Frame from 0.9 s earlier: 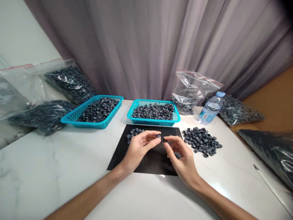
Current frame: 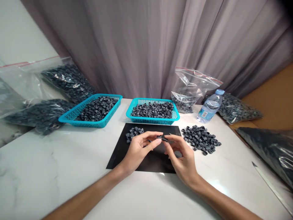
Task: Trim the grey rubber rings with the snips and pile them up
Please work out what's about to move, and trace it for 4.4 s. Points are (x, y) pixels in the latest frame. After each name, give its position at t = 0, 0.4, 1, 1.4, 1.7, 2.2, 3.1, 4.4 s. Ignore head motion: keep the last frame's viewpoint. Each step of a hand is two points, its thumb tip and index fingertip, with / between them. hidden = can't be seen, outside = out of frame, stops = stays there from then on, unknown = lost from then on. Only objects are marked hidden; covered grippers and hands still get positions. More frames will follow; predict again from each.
left hand: (161, 140)/(163, 134) (161, 142)/(161, 135) (162, 141)/(164, 135) (161, 139)/(163, 135) (163, 141)/(165, 136) (162, 140)/(165, 138) (165, 141)/(164, 140) (157, 132)/(157, 133)
right hand: (166, 144)/(165, 138) (167, 145)/(167, 138) (168, 143)/(166, 137) (169, 144)/(168, 138) (169, 143)/(168, 139) (170, 143)/(168, 139) (169, 145)/(165, 143) (198, 126)/(201, 129)

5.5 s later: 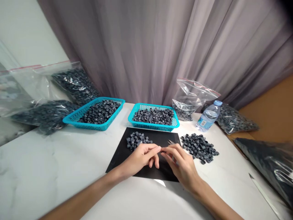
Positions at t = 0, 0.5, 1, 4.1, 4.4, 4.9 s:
left hand: (162, 147)/(161, 160) (139, 127)/(140, 139) (132, 127)/(135, 132) (137, 133)/(136, 134) (138, 133)/(137, 135) (144, 134)/(143, 136)
right hand: (166, 154)/(162, 151) (193, 106)/(193, 106) (198, 87)/(199, 87) (166, 163)/(161, 155) (155, 144)/(152, 139) (156, 147)/(154, 148)

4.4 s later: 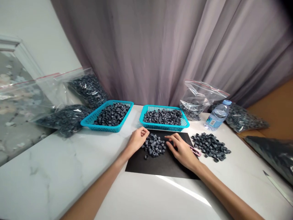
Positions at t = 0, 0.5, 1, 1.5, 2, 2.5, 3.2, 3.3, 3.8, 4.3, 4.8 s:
grey rubber ring: hidden (168, 147) (170, 140) (178, 132) (179, 133) (178, 136) (177, 135) (177, 135) (178, 135) (179, 137) (176, 136)
left hand: (150, 132)/(149, 134) (156, 132)/(155, 135) (156, 129)/(156, 131) (171, 140)/(172, 135) (171, 141)/(167, 134) (174, 141)/(171, 137) (172, 139)/(171, 133) (172, 140)/(171, 133) (171, 138)/(172, 134) (173, 140)/(168, 136) (175, 142)/(172, 138)
right hand: (168, 141)/(164, 137) (168, 144)/(167, 146) (171, 140)/(169, 141) (178, 138)/(176, 131) (178, 137)/(175, 133) (177, 140)/(173, 135) (177, 140)/(173, 135) (176, 140)/(173, 135) (178, 139)/(175, 135) (179, 139)/(180, 137) (179, 140)/(176, 136)

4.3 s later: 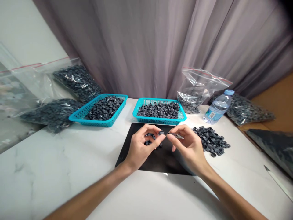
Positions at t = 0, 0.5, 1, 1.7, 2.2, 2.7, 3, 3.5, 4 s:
pink-handled snips: (187, 145) (187, 145) (187, 145) (185, 142) (184, 141) (182, 132) (184, 138) (181, 138) (180, 140)
grey rubber ring: (162, 133) (163, 134) (165, 133) (165, 132) (166, 134) (166, 135) (165, 134) (167, 134) (168, 134)
grey rubber ring: (168, 134) (166, 133) (172, 131) (164, 143) (167, 146) stops
right hand: (170, 136)/(172, 133) (170, 137)/(168, 132) (173, 133)/(171, 133) (166, 144)/(165, 144) (184, 142)/(185, 141) (186, 131)/(182, 136) (184, 142)/(174, 134) (182, 141)/(173, 134) (180, 143)/(173, 134)

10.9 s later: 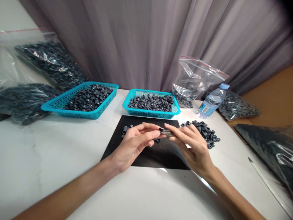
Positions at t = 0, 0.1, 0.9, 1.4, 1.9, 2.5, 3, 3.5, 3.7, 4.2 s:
pink-handled snips: (173, 134) (173, 134) (173, 134) (173, 134) (174, 134) (173, 134) (177, 129) (173, 130) (171, 132) (170, 133)
right hand: (174, 137)/(165, 124) (174, 137)/(166, 124) (174, 136)/(166, 123) (174, 137)/(166, 124) (176, 136)/(167, 123) (174, 137)/(166, 124) (179, 131)/(170, 120) (171, 131)/(168, 126) (169, 133)/(167, 128) (167, 134)/(166, 128)

